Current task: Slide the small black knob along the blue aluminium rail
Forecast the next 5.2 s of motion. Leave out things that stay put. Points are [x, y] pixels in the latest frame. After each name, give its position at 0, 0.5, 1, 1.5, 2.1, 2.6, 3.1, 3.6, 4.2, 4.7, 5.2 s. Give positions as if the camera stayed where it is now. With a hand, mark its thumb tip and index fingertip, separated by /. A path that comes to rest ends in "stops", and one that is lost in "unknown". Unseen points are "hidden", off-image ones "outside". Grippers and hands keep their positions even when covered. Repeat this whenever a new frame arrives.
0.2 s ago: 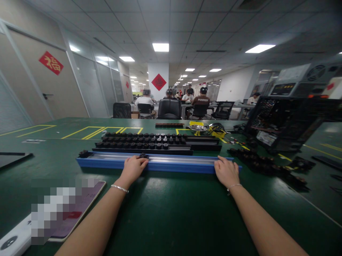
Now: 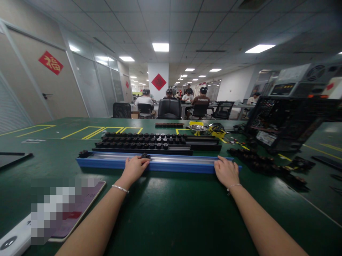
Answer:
small black knob: [145, 156] [145, 156] [147, 156] [149, 156] [150, 157] [151, 157] [153, 157] [153, 157] [155, 157] [157, 157] [158, 158]
left hand: [148, 161]/[150, 161] [149, 163]/[150, 161] [149, 163]/[151, 160] [150, 163]/[153, 161] [149, 162]/[152, 162] [147, 161]/[150, 162] [147, 162]/[149, 163] [147, 162]/[149, 163] [151, 166]/[151, 159] [152, 166]/[153, 159] [154, 169]/[155, 160]

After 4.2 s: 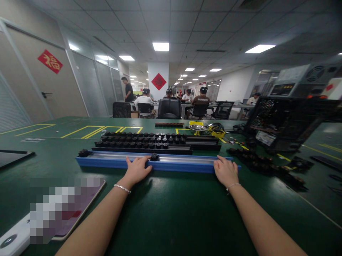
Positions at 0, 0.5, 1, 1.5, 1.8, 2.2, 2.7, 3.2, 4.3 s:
small black knob: [155, 156] [156, 157] [158, 157] [160, 157] [161, 157] [162, 157] stops
left hand: [151, 166]/[151, 158] [152, 166]/[153, 159] [154, 169]/[154, 160] [155, 169]/[156, 160] [155, 168]/[157, 160] [156, 168]/[158, 160] stops
right hand: [215, 162]/[214, 165] [215, 162]/[214, 165] [216, 162]/[214, 164] [216, 162]/[213, 163] [216, 162]/[213, 163] [198, 165]/[196, 160] [173, 169]/[168, 161] stops

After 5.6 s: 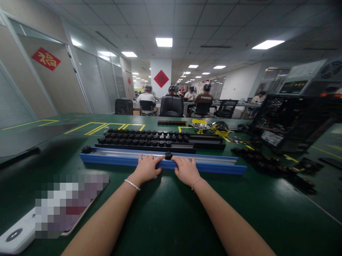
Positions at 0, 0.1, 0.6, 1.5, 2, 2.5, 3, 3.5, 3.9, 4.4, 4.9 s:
small black knob: [168, 156] [168, 156] [169, 155] [172, 155] [173, 156] [176, 156] [176, 156] [179, 156] [181, 156] [183, 156] [185, 156]
right hand: [176, 167]/[172, 160] [176, 167]/[171, 160] [176, 168]/[170, 158] [175, 170]/[169, 159] [176, 170]/[170, 159] [176, 169]/[172, 159] [177, 169]/[172, 158] [177, 168]/[175, 158] [178, 168]/[176, 159] [181, 168]/[179, 159] [183, 167]/[181, 160]

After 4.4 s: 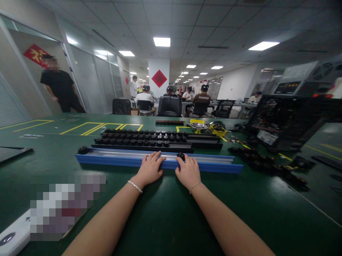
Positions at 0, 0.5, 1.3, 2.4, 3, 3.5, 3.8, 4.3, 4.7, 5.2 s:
small black knob: [181, 156] [183, 156] [186, 156] [188, 156] [190, 157] [192, 157] [192, 157] [192, 157] [194, 157] [195, 157]
right hand: [179, 167]/[177, 159] [181, 167]/[179, 159] [184, 166]/[182, 159] [185, 159]/[186, 151] [188, 157]/[190, 155] [189, 157]/[191, 156] [189, 157]/[192, 157] [190, 157]/[192, 158] [191, 157]/[193, 158] [193, 157]/[195, 158]

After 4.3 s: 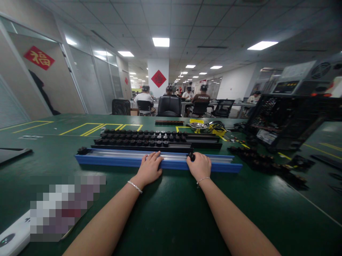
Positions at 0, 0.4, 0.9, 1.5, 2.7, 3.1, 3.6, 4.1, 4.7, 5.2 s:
small black knob: [192, 156] [193, 156] [195, 157] [197, 157] [200, 156] [201, 156] [202, 156] stops
right hand: [189, 157]/[192, 157] [191, 157]/[192, 157] [192, 157]/[194, 158] [195, 157]/[197, 157] [197, 157]/[199, 154] [198, 157]/[201, 154] [200, 158]/[202, 154] [200, 158]/[201, 154] [200, 158]/[201, 154] [201, 158]/[204, 153]

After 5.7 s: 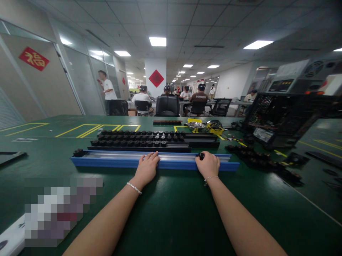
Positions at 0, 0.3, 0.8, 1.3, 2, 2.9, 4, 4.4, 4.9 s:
small black knob: [201, 156] [202, 156] [203, 156] [205, 156] [206, 156] [211, 157] [214, 157] stops
right hand: [199, 157]/[201, 155] [200, 157]/[201, 155] [201, 158]/[202, 155] [202, 157]/[204, 156] [204, 157]/[205, 156] [208, 158]/[210, 156] [211, 158]/[213, 156] stops

